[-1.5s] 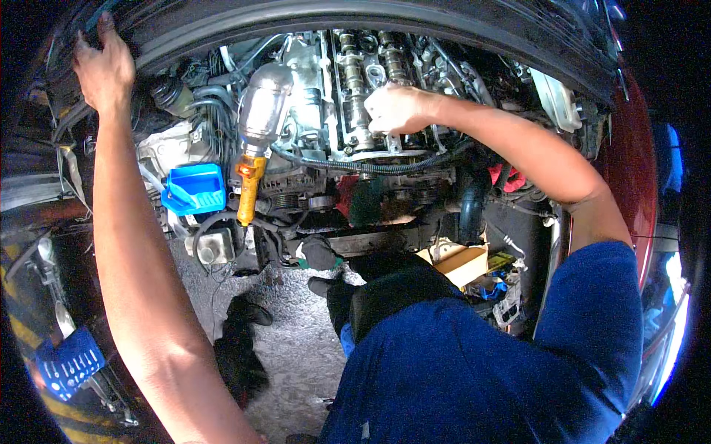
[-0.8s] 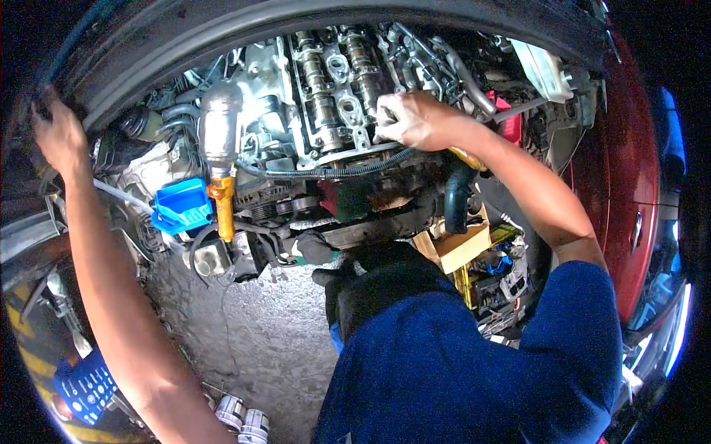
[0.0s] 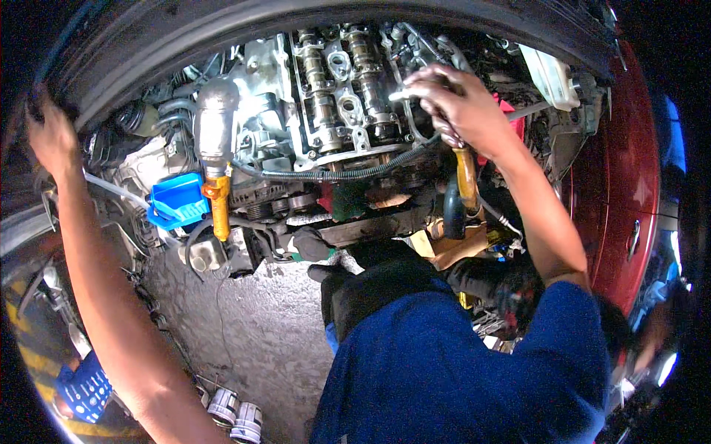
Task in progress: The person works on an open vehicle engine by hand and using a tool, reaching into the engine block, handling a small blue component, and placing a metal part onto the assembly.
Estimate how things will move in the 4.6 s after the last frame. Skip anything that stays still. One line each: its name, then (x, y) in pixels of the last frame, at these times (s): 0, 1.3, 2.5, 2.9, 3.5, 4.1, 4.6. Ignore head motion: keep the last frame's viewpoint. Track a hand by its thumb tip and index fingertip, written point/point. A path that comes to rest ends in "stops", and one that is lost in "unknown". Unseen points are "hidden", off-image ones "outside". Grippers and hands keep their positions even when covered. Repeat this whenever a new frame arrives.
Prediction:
yellow-handled scraper tool: (465, 172) (373, 191) (329, 157) (401, 174) (345, 291) (329, 311) (322, 321)
small grey metal part: (401, 95) (380, 132) (358, 116) (364, 108) (395, 95) (407, 109) (391, 123)
right hand: (418, 90)/(412, 93) (364, 119)/(364, 132) (363, 123)/(360, 116) (360, 117)/(365, 113) (391, 114)/(391, 98) (404, 126)/(404, 112) (394, 142)/(395, 125)

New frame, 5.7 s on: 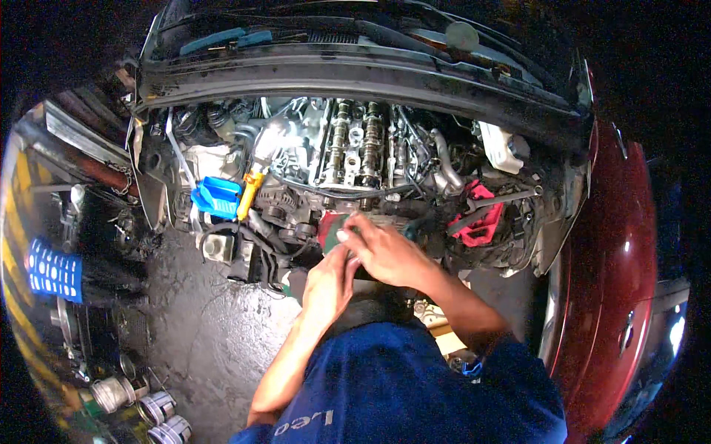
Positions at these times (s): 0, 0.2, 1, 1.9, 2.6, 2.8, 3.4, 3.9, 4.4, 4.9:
yellow-handled scraper tool: (377, 304) (415, 283) (497, 63) hidden hidden hidden hidden hidden hidden hidden
small grey metal part: (372, 237) (372, 253) (275, 301) (373, 216) (393, 178) (390, 176) (384, 175) (378, 175) (386, 175) (387, 175)
left hand: (358, 261)/(350, 248) (365, 266)/(360, 253) (277, 304)/(275, 306) (374, 236)/(367, 225) (360, 222)/(356, 196) (355, 227)/(355, 205) (354, 226)/(355, 205) (350, 224)/(351, 203) (353, 222)/(354, 205) (307, 227)/(305, 212)
right hand: (344, 235)/(348, 226) (381, 250)/(364, 246) (513, 71)/(500, 51) (389, 214)/(386, 206) (393, 177)/(398, 174) (386, 175)/(394, 174) (381, 183)/(386, 178) (371, 183)/(381, 178) (389, 186)/(387, 182) (384, 181)/(391, 179)

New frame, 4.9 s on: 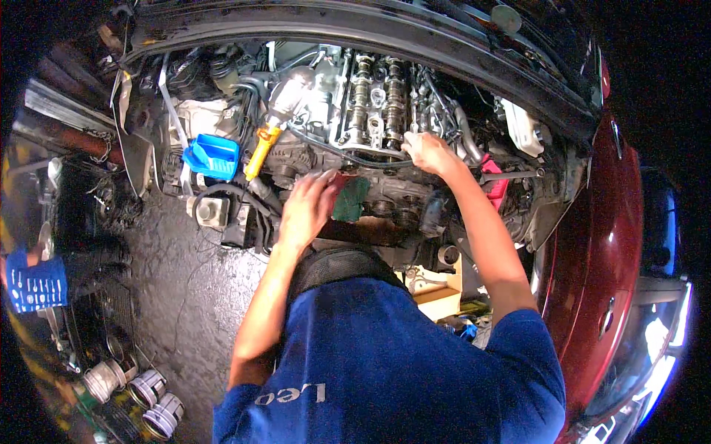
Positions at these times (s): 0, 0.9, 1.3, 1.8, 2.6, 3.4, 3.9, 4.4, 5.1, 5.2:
left hand: (332, 190)/(330, 174) (270, 311)/(273, 312) (260, 295)/(263, 296) (263, 304)/(267, 306) (262, 302)/(265, 304) (262, 301)/(266, 304) (229, 275)/(251, 272) (250, 277)/(254, 285) (254, 258)/(262, 260) (259, 252)/(265, 257)

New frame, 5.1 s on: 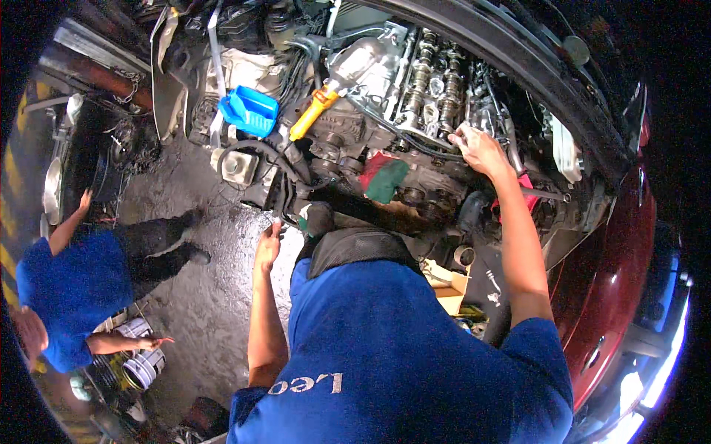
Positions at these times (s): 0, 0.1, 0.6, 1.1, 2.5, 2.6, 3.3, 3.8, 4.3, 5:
grey rag with green edge: (315, 218) (315, 218) (315, 218) (310, 220) (393, 210) (418, 215) (491, 171) (489, 156) (496, 211) (500, 170)
left hand: (277, 221)/(283, 225) (283, 216)/(286, 221) (312, 231)/(312, 229) (320, 230)/(309, 224) (412, 248)/(405, 227) (392, 253)/(399, 227) (378, 213)/(424, 193) (340, 214)/(388, 195) (482, 202)/(475, 185) (433, 173)/(453, 182)
right hand: (452, 136)/(462, 136) (452, 137)/(462, 134) (459, 192)/(462, 172) (424, 256)/(422, 244) (390, 198)/(378, 198) (408, 198)/(391, 194) (519, 157)/(517, 145) (501, 157)/(506, 148) (489, 206)/(502, 185) (511, 166)/(513, 155)

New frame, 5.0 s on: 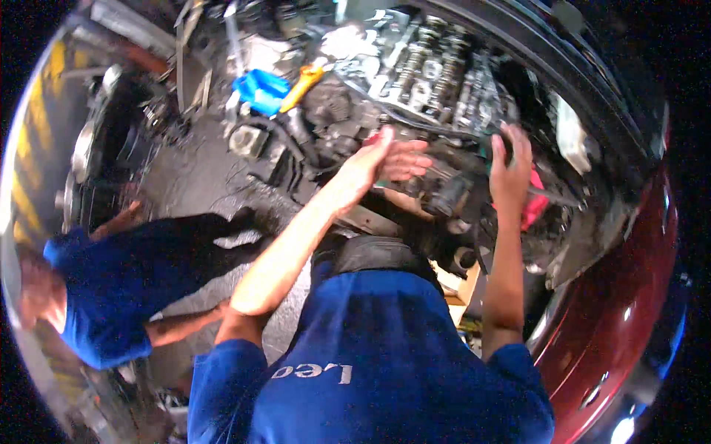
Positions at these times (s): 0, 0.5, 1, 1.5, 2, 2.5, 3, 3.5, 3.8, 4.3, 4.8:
left hand: (387, 126)/(424, 147) (423, 153)/(396, 156) (467, 232)/(452, 210) (468, 261)/(457, 239) (426, 260)/(420, 233) (405, 253)/(403, 241) (342, 177)/(342, 170) (290, 178)/(295, 174) (313, 145)/(321, 142) (440, 132)/(436, 115) (441, 128)/(443, 120)
right hand: (497, 137)/(504, 129) (235, 343)/(227, 324) (329, 316)/(302, 300) (402, 298)/(371, 277) (383, 332)/(340, 302) (325, 377)/(263, 333) (457, 135)/(466, 129) (447, 115)/(452, 115) (449, 117)/(458, 119) (453, 130)/(459, 124) (444, 119)/(455, 105)

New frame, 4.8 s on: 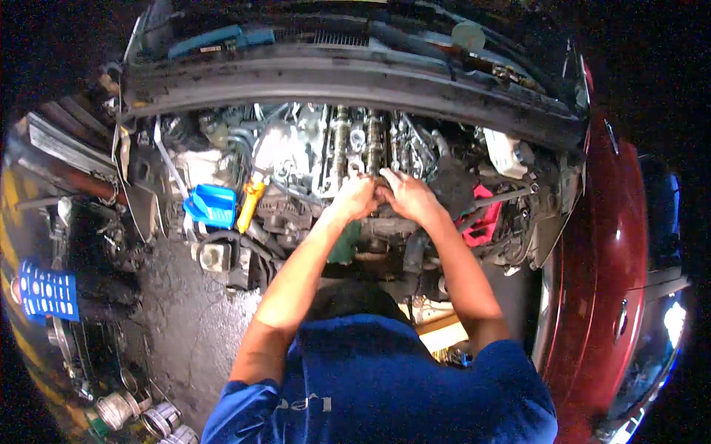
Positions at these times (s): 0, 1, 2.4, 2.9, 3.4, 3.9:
small blue piece: hidden hidden (320, 230) (325, 240) (331, 250) (373, 157)
left hand: (383, 198)/(381, 188) (261, 33)/(254, 29) (322, 234)/(326, 231) (325, 249)/(329, 246) (330, 253)/(328, 247) (210, 101)/(209, 99)
right hand: (382, 190)/(387, 171) (439, 232)/(438, 218) (337, 243)/(328, 231) (338, 250)/(330, 239) (338, 258)/(333, 248) (385, 161)/(381, 154)

